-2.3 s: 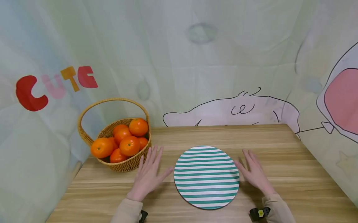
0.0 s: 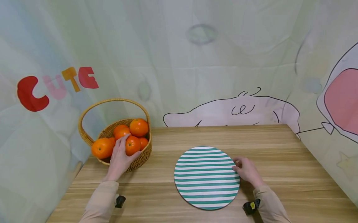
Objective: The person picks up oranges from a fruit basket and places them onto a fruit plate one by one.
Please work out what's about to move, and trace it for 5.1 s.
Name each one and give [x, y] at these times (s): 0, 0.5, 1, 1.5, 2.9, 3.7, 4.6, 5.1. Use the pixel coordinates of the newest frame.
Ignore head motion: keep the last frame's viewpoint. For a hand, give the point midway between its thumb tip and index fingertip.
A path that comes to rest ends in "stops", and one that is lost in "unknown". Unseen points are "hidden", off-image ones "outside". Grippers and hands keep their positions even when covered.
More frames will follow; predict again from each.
small orange: [131, 146] [142, 144] [163, 151] [180, 157] [193, 154] stops
left hand: [130, 142] [141, 141] [161, 147] [176, 153] [188, 150] [189, 150] [188, 149] [181, 146]

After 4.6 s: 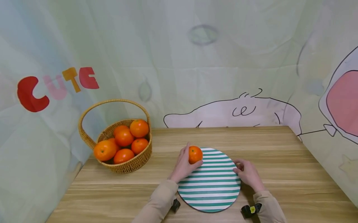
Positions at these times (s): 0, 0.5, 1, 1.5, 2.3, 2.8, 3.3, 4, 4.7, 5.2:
large orange: [105, 151] [105, 151] [105, 151] [105, 151] [105, 150] [104, 149] [105, 149] [105, 150] [120, 151] [142, 151]
left hand: [189, 150] [181, 147] [154, 144] [105, 144] [100, 143] [100, 144] [101, 144] [101, 144] [117, 146] [139, 146]

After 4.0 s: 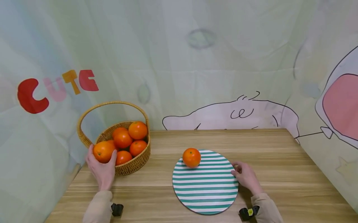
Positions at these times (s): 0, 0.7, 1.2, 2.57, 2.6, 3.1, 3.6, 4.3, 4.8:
large orange: [103, 152] [119, 153] [141, 153] [179, 170] [180, 170] [181, 171] stops
left hand: [99, 146] [115, 147] [137, 148] [176, 165] [177, 166] [178, 166] stops

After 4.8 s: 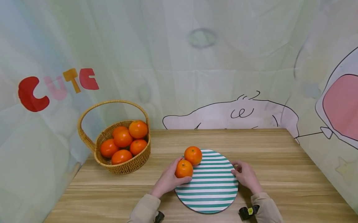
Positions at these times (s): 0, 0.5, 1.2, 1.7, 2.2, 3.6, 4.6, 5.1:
left hand: [180, 165] [172, 158] [141, 139] [136, 135] [132, 133] [133, 127] [135, 126] [136, 126]

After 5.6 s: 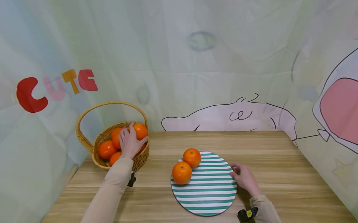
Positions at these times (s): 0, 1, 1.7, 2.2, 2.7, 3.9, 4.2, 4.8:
large orange: [139, 132] [159, 138] [185, 145] [197, 155] [203, 161] [204, 172] stops
left hand: [136, 129] [157, 136] [182, 144] [194, 153] [200, 160] [202, 171] stops

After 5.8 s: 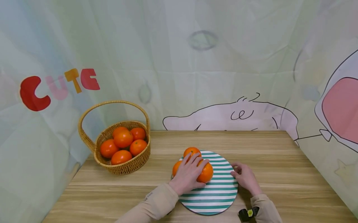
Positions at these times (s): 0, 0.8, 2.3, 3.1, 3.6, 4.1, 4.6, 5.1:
reddish orange: [121, 158] [121, 158] [122, 156] [123, 153] [123, 151] [136, 150] [158, 159] [178, 169]
left hand: [201, 171] [156, 143] [125, 152] [122, 148] [122, 145] [133, 146] [157, 155] [177, 165]

